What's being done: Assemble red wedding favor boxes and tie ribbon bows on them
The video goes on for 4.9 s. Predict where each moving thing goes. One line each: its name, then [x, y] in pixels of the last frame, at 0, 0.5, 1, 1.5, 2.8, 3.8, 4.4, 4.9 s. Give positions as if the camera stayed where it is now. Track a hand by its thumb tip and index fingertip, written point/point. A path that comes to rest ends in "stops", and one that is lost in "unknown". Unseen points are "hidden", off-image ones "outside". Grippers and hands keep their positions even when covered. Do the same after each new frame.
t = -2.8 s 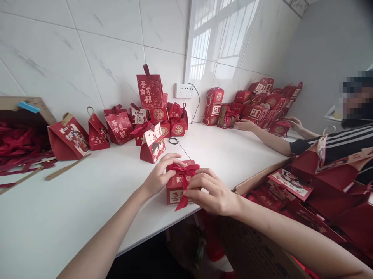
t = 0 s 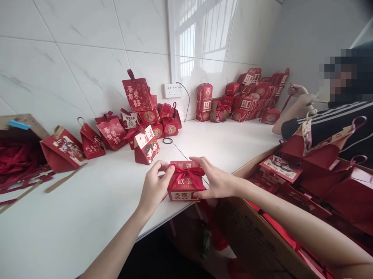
red rectangular favor box with bow and cream label: [186, 182] [226, 178] [320, 201] [358, 239] hidden hidden hidden hidden
red favor box with cartoon couple and red loop: [146, 147] [146, 147] [146, 147] [146, 147] [147, 148] [184, 173] [188, 177] [188, 178]
left hand: [174, 167]/[171, 174] [228, 224]/[236, 231] [252, 209]/[257, 200] [254, 214]/[253, 206] [143, 139]/[135, 137] [188, 145]/[186, 138] [181, 155]/[192, 143] [182, 155]/[190, 141]
right hand: [196, 196]/[190, 159] [232, 199]/[245, 169] [354, 195]/[322, 200] outside [228, 186]/[233, 194] [190, 157]/[194, 159] [189, 156]/[189, 152] [191, 156]/[189, 152]

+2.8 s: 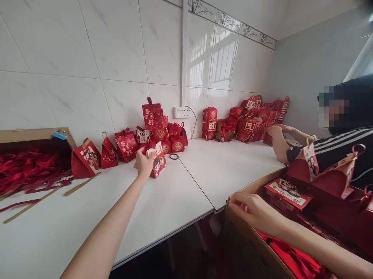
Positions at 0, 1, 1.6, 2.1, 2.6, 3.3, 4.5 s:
red favor box with cartoon couple and red loop: [156, 161] [188, 188] [191, 192] stops
left hand: [154, 153]/[147, 150] [193, 160]/[192, 154] [185, 170]/[196, 159] [187, 170]/[195, 158] [188, 169]/[195, 157] [190, 169]/[196, 159] [192, 172]/[191, 172]
right hand: [229, 203]/[234, 214] [194, 172]/[197, 175] [192, 171]/[193, 167] [195, 171]/[193, 167] [197, 169]/[194, 166] [196, 169]/[195, 171] [197, 170]/[195, 170]

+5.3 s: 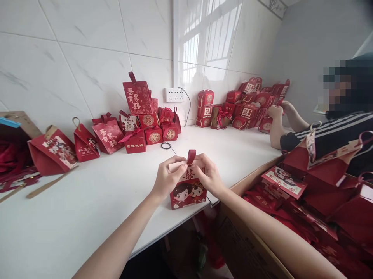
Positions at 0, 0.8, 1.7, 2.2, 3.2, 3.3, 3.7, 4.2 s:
red favor box with cartoon couple and red loop: [188, 188] [195, 166] [201, 169] [189, 166] [203, 169] [202, 169] [197, 166] [219, 184]
left hand: [187, 165]/[188, 165] [190, 178]/[178, 154] [181, 164]/[185, 156] [166, 158]/[178, 162] [184, 185]/[183, 158] [184, 184]/[183, 158] [178, 159]/[180, 161] [195, 182]/[196, 175]
right hand: [194, 165]/[191, 164] [216, 150]/[219, 152] [206, 163]/[204, 165] [207, 153]/[207, 166] [219, 170]/[220, 166] [219, 170]/[220, 166] [217, 165]/[215, 168] [231, 184]/[238, 186]

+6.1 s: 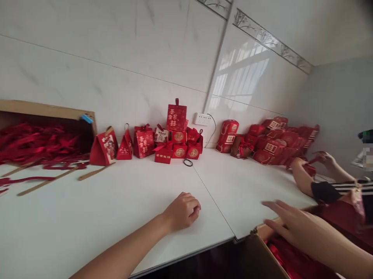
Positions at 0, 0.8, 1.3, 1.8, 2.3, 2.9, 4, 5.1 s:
red tapered favor box with satin bow and gold emblem: [163, 153] [159, 154] [195, 174] [195, 189] [196, 192] [197, 188] [194, 188] [207, 152]
left hand: [197, 210]/[199, 215] [172, 190]/[177, 191] [168, 177]/[174, 173] [188, 202]/[184, 172] [195, 218]/[186, 172] [193, 207]/[187, 171] [183, 190]/[174, 174] [183, 202]/[183, 187]
right hand: [253, 213]/[246, 202] [158, 150]/[169, 148] [209, 174]/[200, 165] [207, 206]/[203, 172] [205, 205]/[206, 169] [210, 194]/[207, 169] [199, 192]/[205, 169] [200, 150]/[215, 151]

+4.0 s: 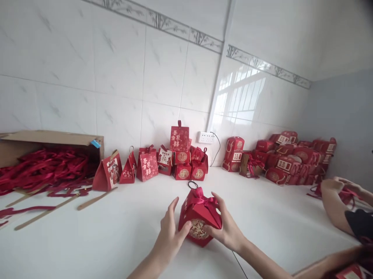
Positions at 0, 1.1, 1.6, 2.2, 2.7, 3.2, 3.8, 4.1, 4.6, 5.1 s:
red tapered favor box with satin bow and gold emblem: [199, 219] [214, 172] stops
red triangular favor box with gold loop: [107, 172] [107, 172] [107, 172] [107, 178] [146, 172] [169, 187] [160, 207] [157, 215] [163, 210] [157, 219]
gold strap: [93, 200] [93, 200] [93, 200] [93, 200] [93, 200] [83, 204] [54, 207] stops
left hand: [188, 221]/[177, 200] [188, 237]/[188, 216] [191, 239]/[189, 217] unknown
right hand: [206, 225]/[212, 194] [206, 170]/[222, 170] [216, 171]/[222, 166] [95, 173]/[97, 164] [158, 165]/[155, 161] [172, 187]/[179, 173] [166, 193]/[168, 184] [166, 195]/[163, 194] [153, 205]/[156, 189] [165, 193]/[165, 194]

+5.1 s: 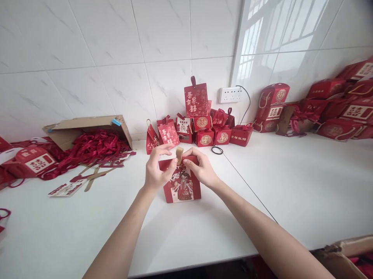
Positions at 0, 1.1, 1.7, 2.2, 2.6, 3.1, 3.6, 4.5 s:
left hand: [175, 158]/[170, 156] [174, 163]/[183, 151] [177, 161]/[181, 151] [177, 161]/[176, 151] [176, 163]/[177, 150] [177, 160]/[175, 151] [176, 161]/[173, 150] [170, 160]/[166, 148]
right hand: [185, 158]/[185, 159] [186, 162]/[182, 164] [185, 160]/[182, 161] [184, 160]/[184, 163] [185, 160]/[184, 163] [184, 161]/[184, 163] [184, 159]/[183, 161] [190, 153]/[190, 154]

